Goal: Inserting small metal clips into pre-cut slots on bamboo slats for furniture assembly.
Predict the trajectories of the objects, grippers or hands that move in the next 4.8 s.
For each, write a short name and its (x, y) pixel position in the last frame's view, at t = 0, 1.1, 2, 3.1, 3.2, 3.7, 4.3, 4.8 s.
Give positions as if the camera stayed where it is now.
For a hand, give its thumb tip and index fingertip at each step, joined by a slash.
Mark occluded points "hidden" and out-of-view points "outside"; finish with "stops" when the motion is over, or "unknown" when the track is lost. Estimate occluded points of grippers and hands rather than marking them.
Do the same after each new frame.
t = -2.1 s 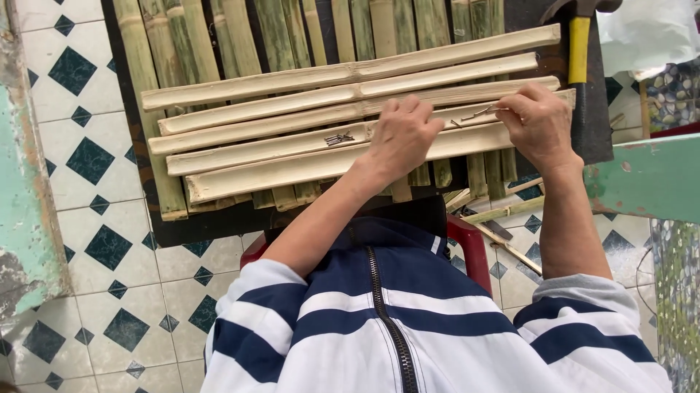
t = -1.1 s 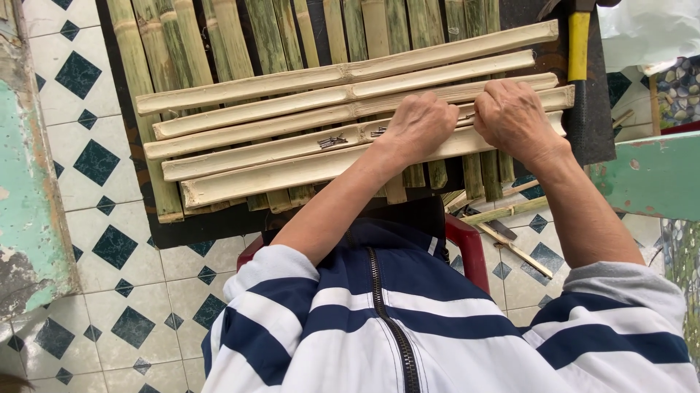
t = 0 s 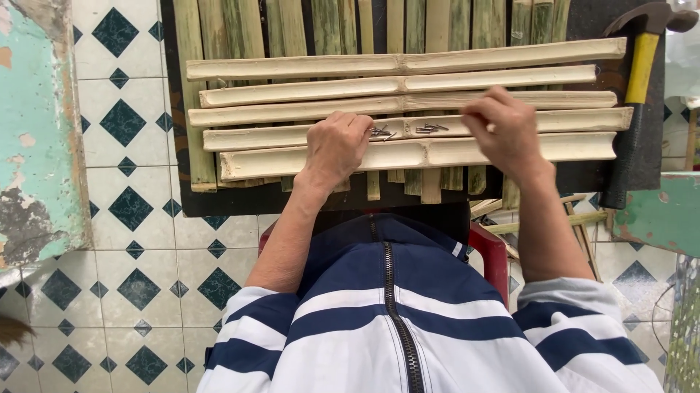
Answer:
left hand: (368, 131)/(367, 130) (385, 130)/(380, 125) (501, 130)/(506, 134) (389, 136)/(385, 140) (390, 138)/(384, 142) (410, 130)/(408, 133) (339, 141)/(340, 136) (351, 151)/(352, 147)
right hand: (462, 111)/(463, 115) (540, 129)/(538, 133) (531, 127)/(542, 132) (461, 122)/(467, 126) (471, 115)/(476, 119) (477, 124)/(485, 129) (481, 126)/(486, 130) (451, 127)/(454, 130)

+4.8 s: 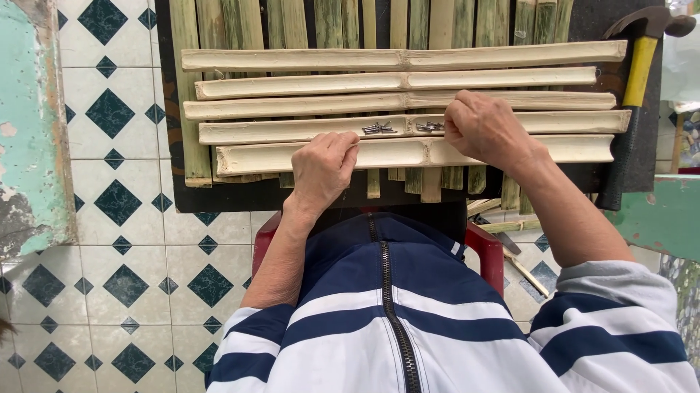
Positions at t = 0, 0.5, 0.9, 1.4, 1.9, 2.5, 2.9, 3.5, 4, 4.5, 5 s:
wide pale split bamboo slat: (415, 152) (415, 152) (415, 152) (415, 151) (416, 150) (408, 151) (404, 149) (407, 151) (408, 151) (399, 151) (399, 151)
left hand: (355, 146)/(357, 143) (354, 147)/(357, 144) (355, 151)/(355, 144) (364, 167)/(361, 154) (360, 159)/(355, 162) (335, 163)/(341, 162) (349, 162)/(339, 156) (374, 88)/(376, 54) (373, 93)/(377, 66) (387, 136)/(382, 137) (402, 177)/(405, 168)
right hand: (455, 124)/(459, 127) (455, 127)/(460, 132) (453, 126)/(458, 127) (449, 150)/(461, 141) (424, 158)/(435, 162) (419, 159)/(424, 163) (414, 159)/(416, 159) (424, 161)/(428, 161) (425, 158)/(429, 159) (452, 126)/(455, 127) (448, 118)/(454, 121)

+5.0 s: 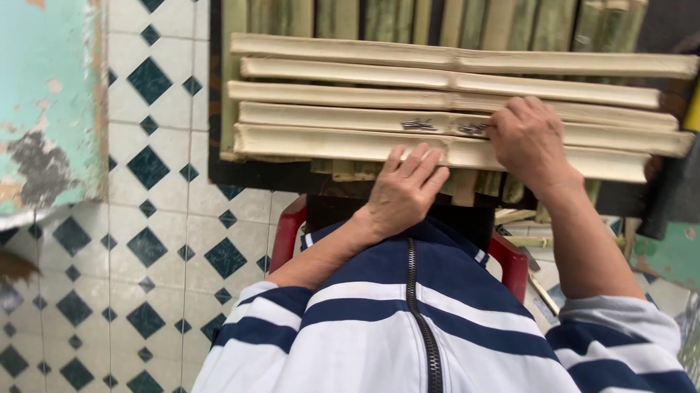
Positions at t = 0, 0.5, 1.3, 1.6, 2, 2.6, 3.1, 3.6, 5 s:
left hand: (441, 178)/(446, 169) (440, 178)/(444, 169) (437, 180)/(441, 170) (437, 181)/(442, 171) (438, 179)/(442, 171) (438, 179)/(442, 171) (437, 179)/(441, 171) (439, 162)/(448, 160) (406, 114)/(406, 126)
right hand: (494, 123)/(499, 127) (498, 126)/(502, 127) (500, 139)/(504, 142) (479, 153)/(485, 156) (492, 129)/(497, 134) (491, 132)/(498, 135) (494, 132)/(498, 133) (493, 131)/(497, 135) (499, 130)/(503, 133)

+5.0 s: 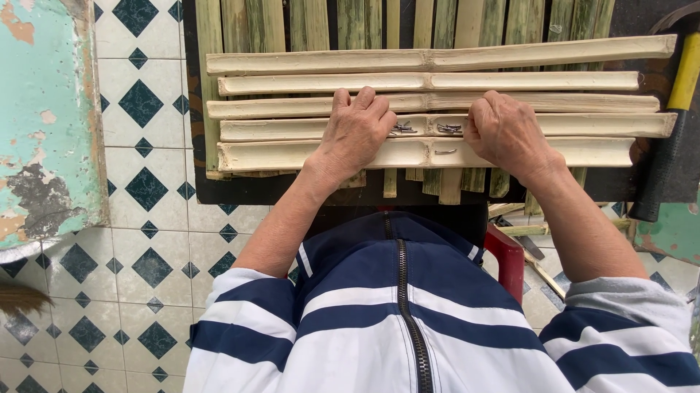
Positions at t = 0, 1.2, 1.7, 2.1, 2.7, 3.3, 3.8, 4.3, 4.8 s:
left hand: (380, 116)/(381, 128) (387, 146)/(384, 152) (376, 121)/(377, 123) (374, 119)/(375, 124) (372, 117)/(372, 125) (368, 141)/(367, 147) (377, 126)/(376, 134) stops
right hand: (477, 123)/(481, 126) (475, 145)/(477, 149) (477, 124)/(479, 126) (470, 126)/(474, 126) (469, 127)/(472, 126) (470, 128)/(473, 126) (462, 125)/(465, 124) (463, 119)/(466, 123) (468, 123)/(476, 130)

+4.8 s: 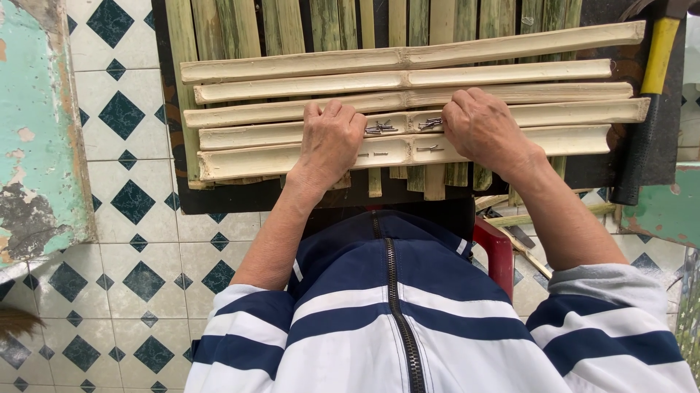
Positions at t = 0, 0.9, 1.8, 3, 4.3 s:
left hand: (359, 122)/(356, 129) (355, 121)/(357, 130) (355, 121)/(357, 128) (350, 176)/(342, 147) (344, 177)/(341, 188)
right hand: (448, 119)/(456, 125) (447, 118)/(456, 124) (447, 133)/(452, 134) (405, 162)/(414, 150) (404, 146)/(405, 147)

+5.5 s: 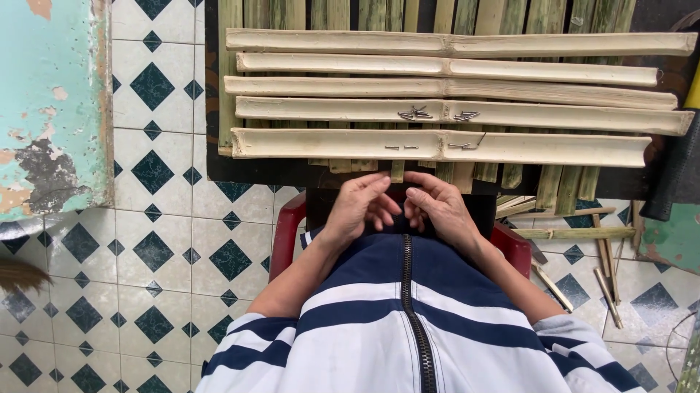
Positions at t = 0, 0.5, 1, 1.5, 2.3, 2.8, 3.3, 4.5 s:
left hand: (390, 179)/(395, 175) (398, 176)/(403, 173) (385, 182)/(390, 174) (358, 170)/(374, 184) (367, 187)/(379, 168) (365, 192)/(377, 172) stops
right hand: (411, 191)/(404, 177) (408, 198)/(403, 189) (408, 203)/(403, 190) (408, 207)/(406, 201) (396, 206)/(409, 171) (409, 186)/(416, 151) (431, 147)/(429, 141) (408, 195)/(406, 163)

